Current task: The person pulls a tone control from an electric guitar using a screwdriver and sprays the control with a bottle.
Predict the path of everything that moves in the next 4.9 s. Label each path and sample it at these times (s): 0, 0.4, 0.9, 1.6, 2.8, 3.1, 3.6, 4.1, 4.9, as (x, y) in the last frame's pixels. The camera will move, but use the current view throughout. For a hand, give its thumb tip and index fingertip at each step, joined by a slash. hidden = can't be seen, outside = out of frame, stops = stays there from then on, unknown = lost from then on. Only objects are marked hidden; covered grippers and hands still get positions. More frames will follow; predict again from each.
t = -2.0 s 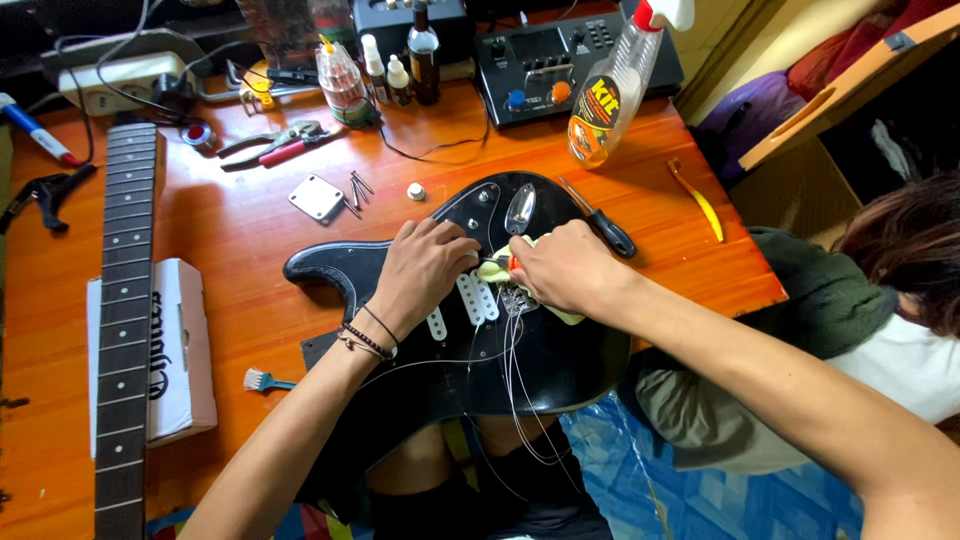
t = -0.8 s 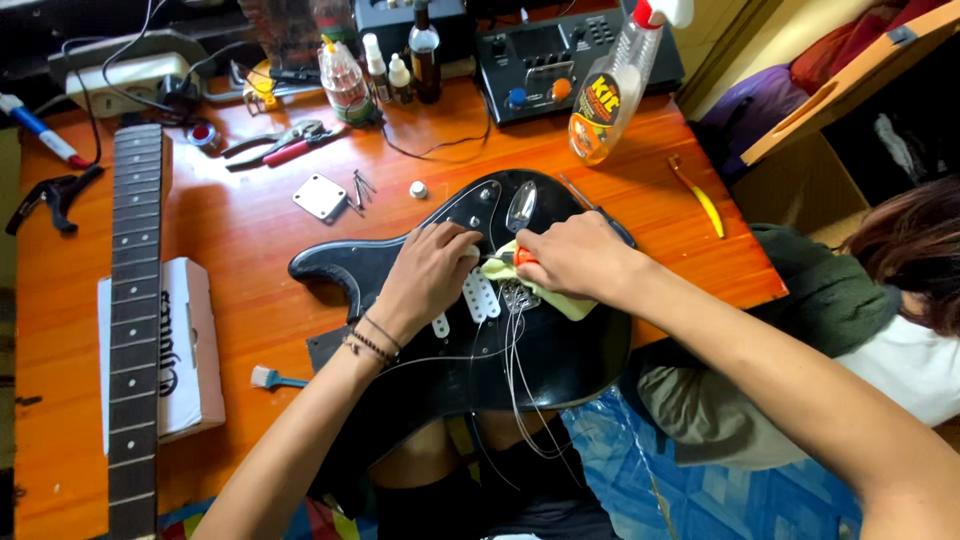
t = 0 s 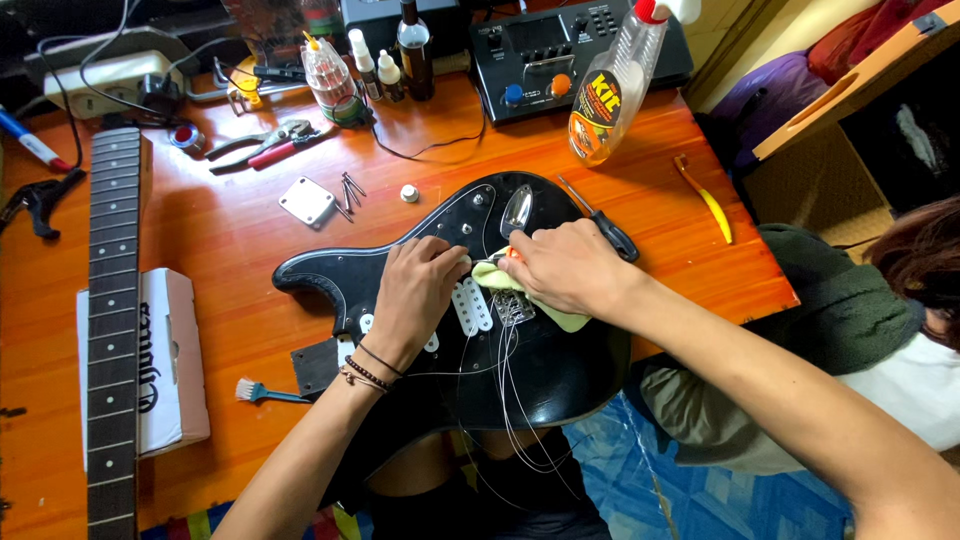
orange-handled screwdriver: (513, 256) (508, 257) (509, 260) (508, 268) (492, 258) (498, 265) stops
pale yellow cloth: (533, 295) (530, 296) (526, 297) (536, 300) (495, 279) (534, 263) (544, 260) (536, 270) (524, 254)
right hand: (506, 265)/(526, 255) (503, 265)/(523, 254) (499, 271)/(518, 260) (500, 254)/(518, 263) (488, 226)/(518, 246) (498, 241)/(523, 256) (506, 244)/(524, 255) (506, 244)/(524, 259) (506, 258)/(528, 276)

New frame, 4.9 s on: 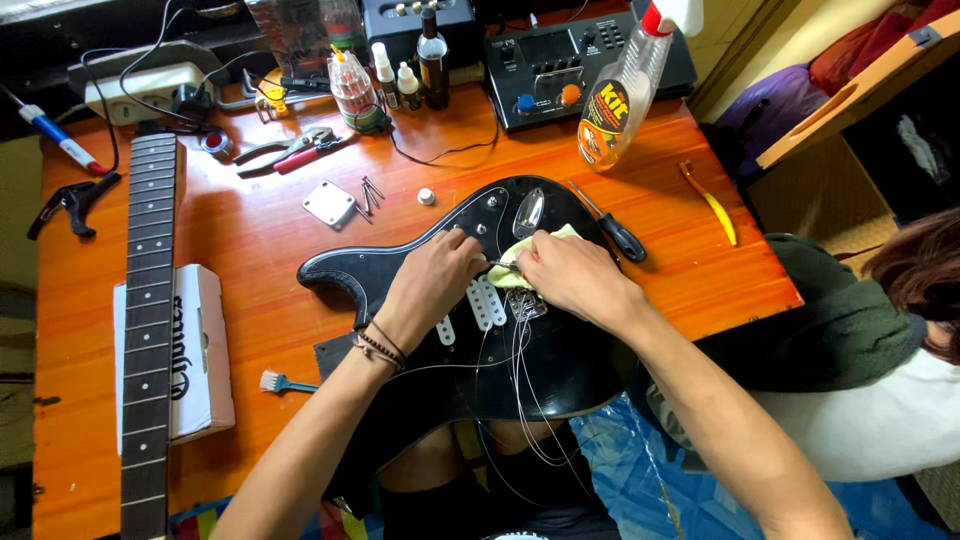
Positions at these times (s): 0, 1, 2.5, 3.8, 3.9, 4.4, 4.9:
pale yellow cloth: (540, 252) (556, 256) (522, 261) (527, 254) (530, 252) (550, 250) (549, 253)
left hand: (483, 262)/(475, 255) (481, 260)/(476, 249) (474, 288)/(475, 241) (503, 304)/(492, 275) (502, 303)/(493, 275) (497, 302)/(489, 275) (475, 295)/(483, 274)
right hand: (523, 255)/(543, 273) (513, 252)/(529, 266) (531, 273)/(531, 261) (513, 274)/(517, 267) stops

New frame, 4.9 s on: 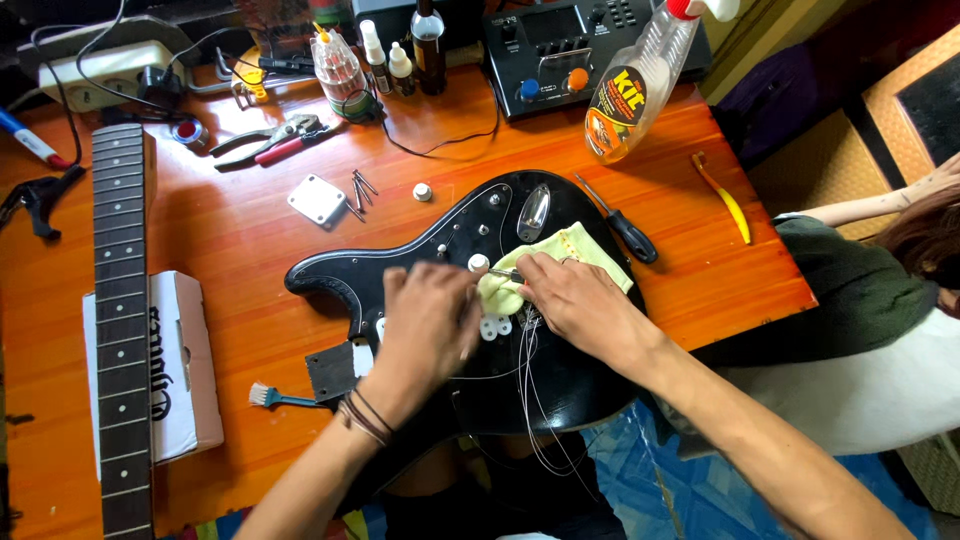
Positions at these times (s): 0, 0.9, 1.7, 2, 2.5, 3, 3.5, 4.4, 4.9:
orange-handled screwdriver: (522, 278) (524, 276) (543, 276) (525, 284) (525, 276) (523, 268) (519, 275) (511, 290) (528, 276)
pale yellow cloth: (558, 261) (564, 263) (531, 270) (560, 260) stops
left hand: (477, 306)/(485, 283) (495, 274)/(481, 250) (477, 273)/(489, 248) (470, 268)/(484, 259) (478, 267)/(485, 255) (477, 267)/(480, 256) (464, 268)/(473, 257) (480, 272)/(486, 250) (485, 271)/(481, 256)
right hand: (520, 290)/(525, 280) (523, 290)/(528, 275) (541, 277)/(549, 269) (523, 288)/(531, 277) (521, 295)/(519, 283) (519, 300)/(523, 282) (525, 297)/(520, 288) (503, 299)/(524, 276) (505, 300)/(515, 290)

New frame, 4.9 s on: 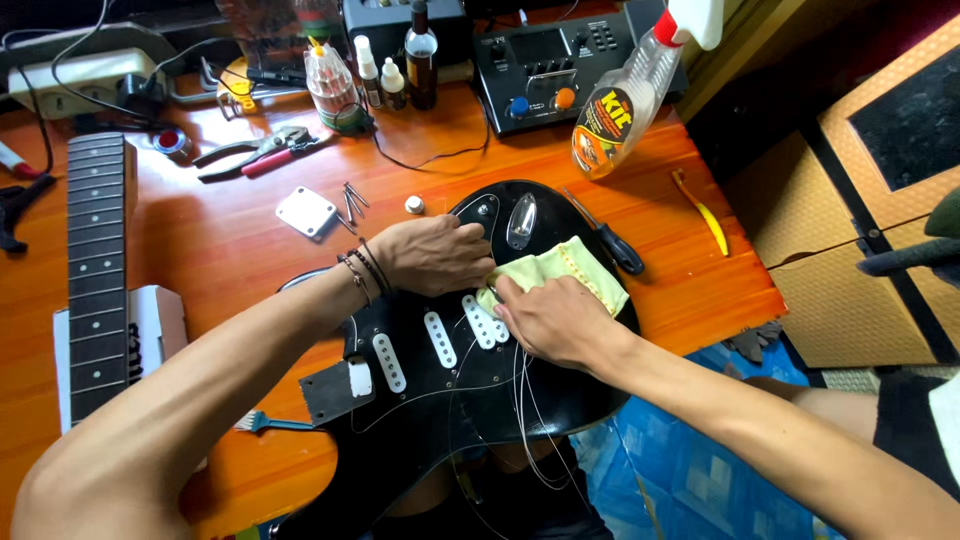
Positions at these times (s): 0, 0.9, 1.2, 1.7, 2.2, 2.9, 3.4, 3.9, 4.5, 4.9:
orange-handled screwdriver: (527, 283) (557, 257) (557, 255) (565, 191) (563, 175) (548, 176) (569, 183) stops
pale yellow cloth: (561, 274) (534, 305) (543, 297) (556, 222) (581, 220) (594, 234) (570, 263) stops
left hand: (481, 282)/(476, 267) (469, 271)/(450, 255) (460, 272)/(457, 254) (400, 270)/(383, 289) (407, 298)/(414, 288) (403, 282)/(417, 253) (400, 236)/(393, 211) (400, 241)/(392, 220) (423, 261)/(450, 252) (458, 276)/(469, 273)
right hand: (504, 310)/(513, 301) (537, 263)/(548, 254) (537, 282)/(542, 251) (546, 202)/(564, 187) (570, 190)/(561, 178) (555, 184)/(548, 178) (453, 287)/(468, 275) (451, 284)/(471, 272) (516, 230)/(513, 211) (591, 186)/(584, 176)

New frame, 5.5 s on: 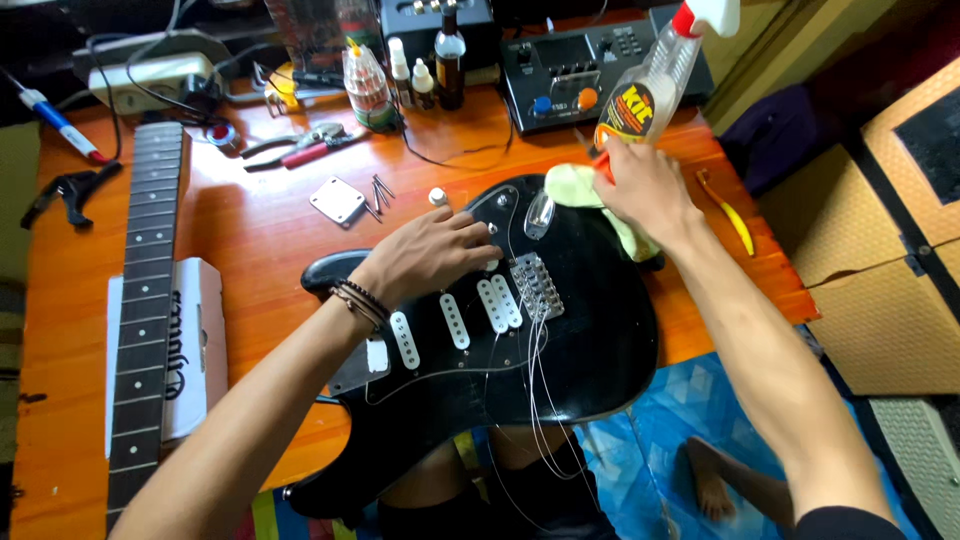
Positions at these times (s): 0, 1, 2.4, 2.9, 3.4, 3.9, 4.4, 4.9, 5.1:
orange-handled screwdriver: (605, 168) (591, 206) (550, 250) (540, 245) (535, 245) (534, 248) stops
pale yellow cloth: (597, 201) (554, 258) (555, 287) stops
left hand: (483, 263)/(487, 256) (466, 260)/(498, 246) (492, 269)/(507, 264) (486, 271)/(504, 264) (487, 256)/(511, 256) stops
right hand: (596, 174)/(606, 158) (576, 214)/(591, 201) (537, 260)/(536, 254) (532, 243)/(536, 248) (530, 240)/(539, 252) (532, 241)/(534, 250) (534, 248)/(538, 245) (530, 240)/(529, 239) (525, 241)/(528, 240)

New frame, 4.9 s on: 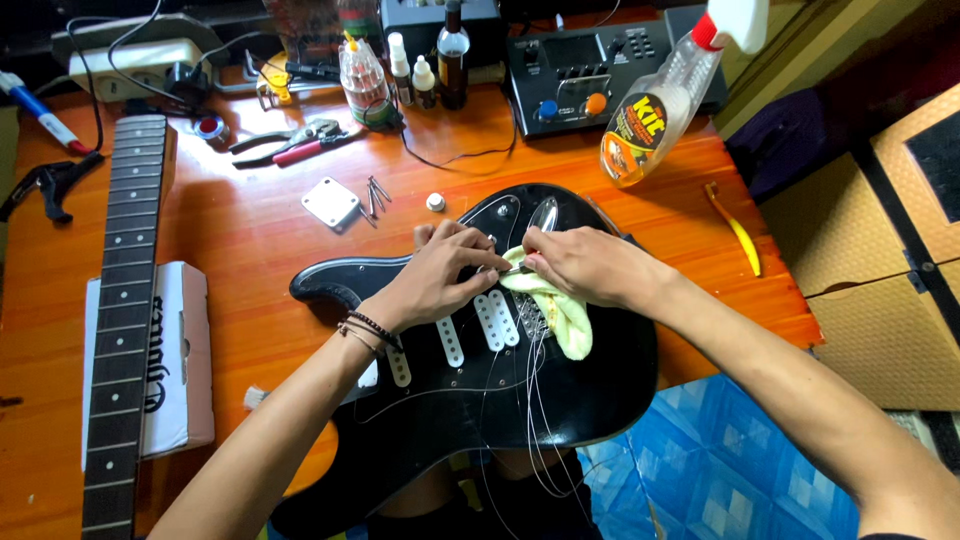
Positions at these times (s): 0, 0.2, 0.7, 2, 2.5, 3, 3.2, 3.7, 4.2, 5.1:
orange-handled screwdriver: (530, 266) (528, 266) (527, 270) (524, 274) (525, 275) (523, 276) (524, 275) (526, 275) (526, 277) (536, 286)
left hand: (493, 278)/(509, 272) (492, 279)/(504, 269) (493, 278)/(505, 273) (501, 278)/(505, 271) (503, 280)/(503, 274) (499, 285)/(503, 274) (491, 280)/(503, 269) (492, 277)/(500, 267) (491, 279)/(499, 268) (495, 283)/(487, 260)
right hand: (531, 258)/(530, 255) (526, 259)/(529, 256) (529, 265)/(534, 260) (517, 220)/(535, 257) (533, 241)/(536, 266) (540, 239)/(542, 256) (545, 238)/(546, 254) (551, 243)/(538, 266) (546, 250)/(538, 263) (509, 228)/(542, 286)

